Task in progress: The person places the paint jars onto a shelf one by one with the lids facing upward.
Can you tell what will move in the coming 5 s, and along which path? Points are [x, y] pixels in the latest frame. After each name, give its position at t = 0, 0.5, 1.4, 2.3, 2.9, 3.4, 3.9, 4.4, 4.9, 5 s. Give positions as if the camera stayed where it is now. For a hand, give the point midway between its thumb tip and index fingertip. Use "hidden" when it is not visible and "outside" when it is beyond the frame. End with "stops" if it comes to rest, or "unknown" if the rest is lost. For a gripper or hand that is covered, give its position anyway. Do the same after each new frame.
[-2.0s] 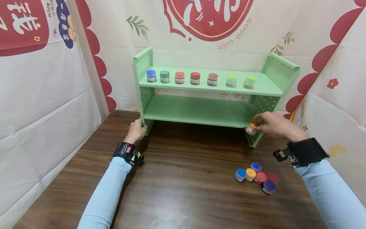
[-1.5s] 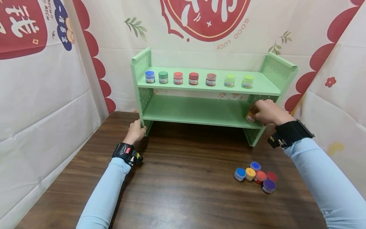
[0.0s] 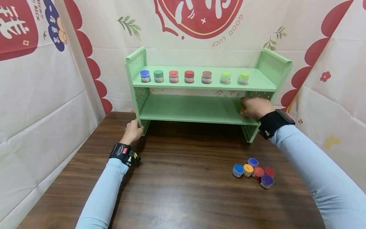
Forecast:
light blue paint jar: [238, 170] [238, 170] [238, 170] [238, 170] [237, 170] [232, 163] [230, 159] stops
right hand: [250, 111] [248, 107] [249, 116] [243, 169] [241, 168] [237, 161] [232, 157] stops

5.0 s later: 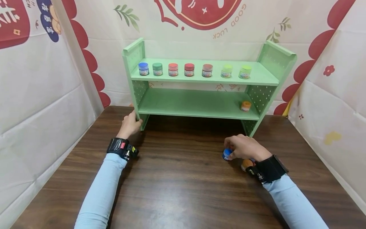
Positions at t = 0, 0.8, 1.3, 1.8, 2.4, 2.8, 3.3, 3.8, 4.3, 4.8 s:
light blue paint jar: [228, 154] [226, 152] [229, 130] [231, 108] [233, 105] stops
right hand: [232, 153] [231, 149] [234, 129] [236, 108] [237, 105] [237, 102] [237, 114] [249, 143] [254, 155] [250, 150]

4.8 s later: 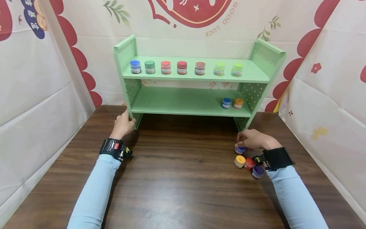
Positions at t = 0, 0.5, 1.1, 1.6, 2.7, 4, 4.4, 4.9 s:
dark blue paint jar: [240, 149] [237, 147] [235, 145] [233, 145] [221, 117] [213, 102] stops
right hand: [243, 146] [241, 148] [240, 143] [238, 142] [227, 114] [217, 100] [218, 100] [220, 98]

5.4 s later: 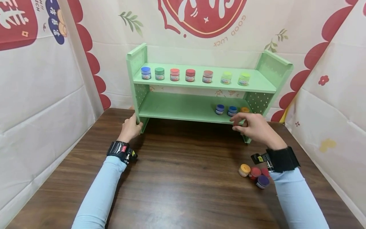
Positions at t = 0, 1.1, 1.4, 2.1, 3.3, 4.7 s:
yellow paint jar: [244, 170] [244, 170] [244, 170] [241, 161] [239, 157] [238, 154]
right hand: [238, 125] [250, 169] [251, 169] [246, 158] [243, 158] [244, 152]

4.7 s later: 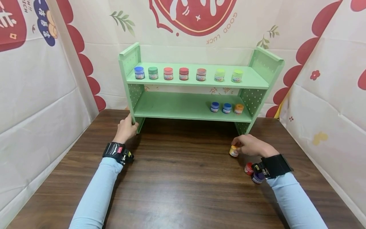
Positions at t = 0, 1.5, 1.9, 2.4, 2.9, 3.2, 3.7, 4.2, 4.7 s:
yellow paint jar: [234, 151] [215, 123] [205, 106] stops
right hand: [240, 148] [220, 120] [209, 105] [207, 105] [206, 105] [206, 103] [218, 105] [235, 132] [246, 156]

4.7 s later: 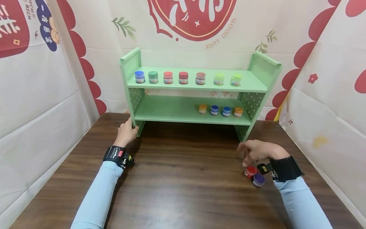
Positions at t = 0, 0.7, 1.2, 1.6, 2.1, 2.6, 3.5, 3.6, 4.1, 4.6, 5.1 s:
bright red paint jar: [250, 172] [249, 170] [240, 161] [239, 160] [236, 156] [235, 155] stops
right hand: [246, 159] [251, 164] [244, 157] [243, 157] [242, 155] [240, 154] [239, 154] [239, 154] [240, 152] stops

